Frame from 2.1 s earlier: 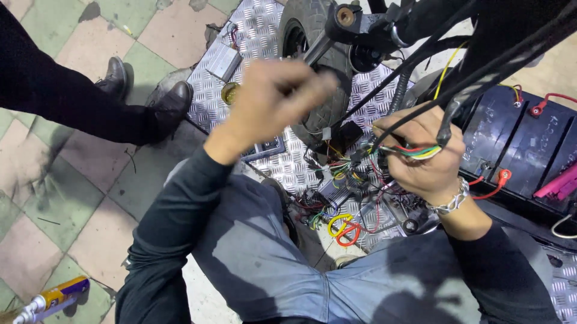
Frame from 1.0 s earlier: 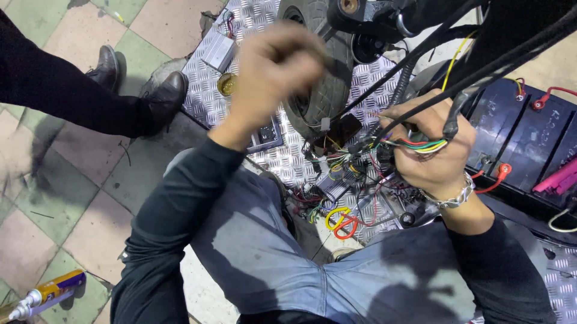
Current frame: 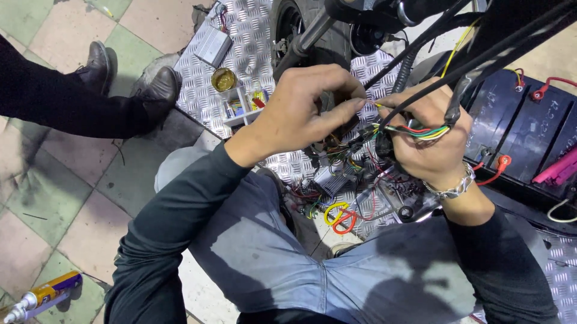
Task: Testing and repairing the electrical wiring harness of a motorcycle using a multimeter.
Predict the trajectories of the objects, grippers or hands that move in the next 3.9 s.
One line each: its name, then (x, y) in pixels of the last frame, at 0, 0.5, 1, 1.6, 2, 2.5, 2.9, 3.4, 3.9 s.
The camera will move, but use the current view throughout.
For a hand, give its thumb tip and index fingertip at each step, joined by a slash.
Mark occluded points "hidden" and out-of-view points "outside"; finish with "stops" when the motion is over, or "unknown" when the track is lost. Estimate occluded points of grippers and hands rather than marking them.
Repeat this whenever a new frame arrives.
multicolored wiring harness: (422, 132) (424, 130) (425, 130) (407, 125) (402, 124) (408, 117) (412, 120) (412, 127) (419, 123)
left hand: (357, 106)/(359, 96) (345, 102)/(355, 82) (331, 65)/(337, 47) (351, 106)/(345, 98) (341, 109)/(344, 103) (343, 102)/(347, 102) (330, 98)/(346, 72) (327, 86)/(338, 79) (354, 107)/(362, 94)
right hand: (388, 117)/(383, 104) (387, 112)/(383, 103) (389, 112)/(384, 104) (375, 109)/(371, 102) (377, 116)/(366, 102) (381, 112)/(367, 97) (389, 107)/(379, 97) (373, 105)/(377, 106) (383, 108)/(383, 97)

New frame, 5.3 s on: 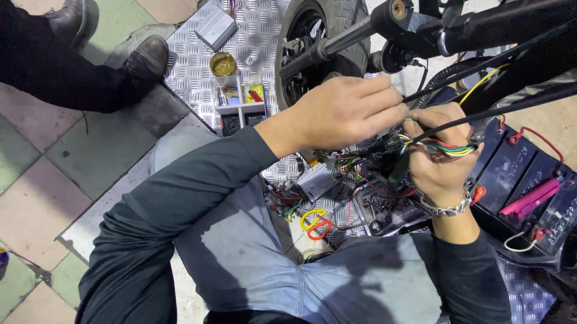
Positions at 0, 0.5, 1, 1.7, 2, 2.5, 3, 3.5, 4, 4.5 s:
multicolored wiring harness: (448, 148) (447, 144) (448, 149) (448, 150) (448, 153) (445, 147) (450, 149) (445, 150) (443, 140) (442, 138)
left hand: (390, 116)/(399, 105) (388, 108)/(369, 126) (391, 119)/(388, 112) (390, 121)/(386, 120) (378, 124)/(392, 95) (383, 114)/(370, 129) (393, 117)/(398, 110) (388, 121)/(390, 115) (360, 72)/(345, 92) (354, 118)/(356, 117)
right hand: (406, 126)/(410, 117) (402, 128)/(396, 116) (403, 126)/(403, 117) (411, 131)/(402, 116) (401, 129)/(402, 118) (405, 136)/(395, 114) (401, 126)/(402, 117) (397, 131)/(400, 122) (412, 129)/(408, 112) (405, 133)/(399, 117)

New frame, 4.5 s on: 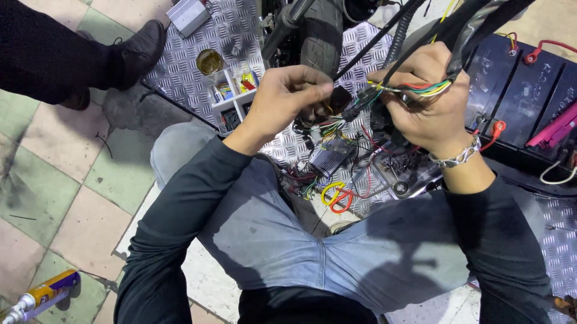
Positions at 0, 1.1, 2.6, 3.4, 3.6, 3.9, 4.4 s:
multicolored wiring harness: (422, 88) (417, 91) (413, 80) (402, 75) (399, 77) (392, 81) (390, 79)
white plastic wire connector: (325, 89) (334, 91) (321, 73) (326, 78) stops
left hand: (327, 91)/(331, 89) (334, 92)/(333, 94) (316, 73)/(320, 63) (320, 79)/(327, 69) (319, 80)/(327, 70) (321, 81)/(327, 70) (323, 82)/(325, 69)
right hand: (384, 93)/(371, 78) (376, 100)/(361, 85) (369, 84)/(374, 80) (358, 82)/(365, 80) (357, 85)/(362, 76) (355, 84)/(366, 81) (358, 81)/(367, 79)

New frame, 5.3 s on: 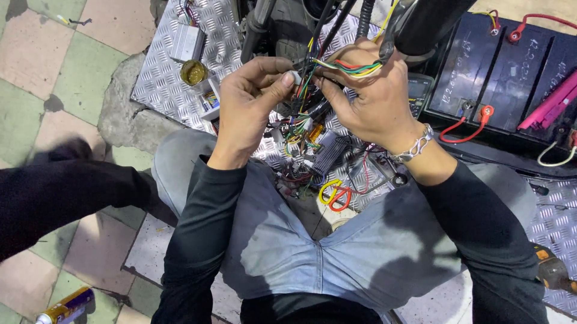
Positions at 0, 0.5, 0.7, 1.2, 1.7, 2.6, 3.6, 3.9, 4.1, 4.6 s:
multicolored wiring harness: (354, 68) (357, 71) (356, 70) (358, 70) (362, 71) (384, 79) (388, 74) (388, 74) (388, 74) (371, 74)
white plastic wire connector: (295, 77) (297, 79) (296, 78) (296, 78) (299, 78) (324, 88) stops
black multi-pin connector with wires: hidden hidden hidden hidden hidden hidden (329, 137) (344, 130) (354, 125) hidden
left hand: (289, 82)/(289, 67) (290, 83)/(290, 66) (291, 82)/(290, 67) (293, 83)/(291, 66) (296, 83)/(296, 69) (296, 81)/(297, 70) (293, 81)/(295, 74) (295, 75)/(296, 69) (300, 76)/(304, 62) (373, 101)/(372, 96)
right hand: (321, 81)/(320, 73) (321, 80)/(324, 75) (320, 82)/(323, 75) (320, 84)/(321, 76) (322, 82)/(324, 73) (350, 87)/(341, 73) (333, 145)/(333, 137) (350, 136)/(354, 126) (361, 129)/(368, 114) (354, 126)/(359, 118)

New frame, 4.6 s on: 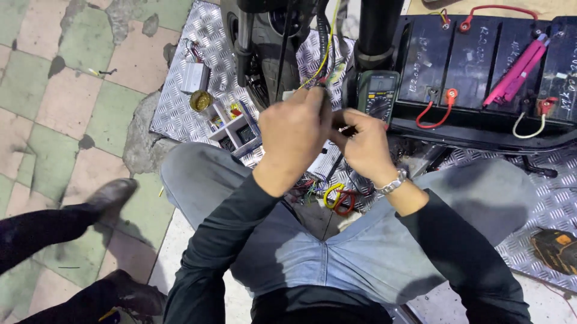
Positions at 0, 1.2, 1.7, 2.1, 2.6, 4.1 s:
multicolored wiring harness: (319, 83) (310, 79) (320, 85) (324, 91) (339, 95) (287, 93)
black multi-pin connector with wires: hidden (324, 121) (322, 127) (324, 123) (317, 128) (319, 138)
left hand: (322, 103)/(318, 100) (316, 104)/(314, 99) (306, 118)/(306, 96) (319, 128)/(309, 102) (311, 136)/(317, 114) (296, 118)/(287, 116)
right hand: (325, 131)/(327, 123) (331, 128)/(335, 102) (325, 135)/(324, 118) (327, 132)/(328, 114) (318, 134)/(316, 123) (318, 149)/(318, 129)

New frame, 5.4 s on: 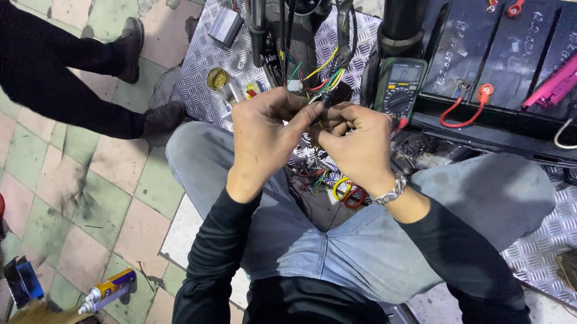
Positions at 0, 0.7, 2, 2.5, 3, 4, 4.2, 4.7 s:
multicolored wiring harness: (326, 86) (330, 79) (367, 68) (476, 126) (472, 145) outside outside outside
black multi-pin connector with wires: (321, 122) (323, 115) hidden hidden hidden (384, 51) (391, 48) (413, 37)
left hand: (319, 106)/(311, 109) (317, 103)/(311, 110) (402, 99)/(391, 94) (553, 186)/(557, 147) outside (161, 2)/(173, 8) (206, 4)/(217, 12) outside/(246, 5)
right hand: (317, 121)/(321, 124) (317, 115)/(336, 103) (348, 148)/(363, 95) (452, 219)/(421, 168) (411, 150)/(415, 127) (369, 74)/(404, 33) (388, 68)/(397, 36) (415, 39)/(385, 23)

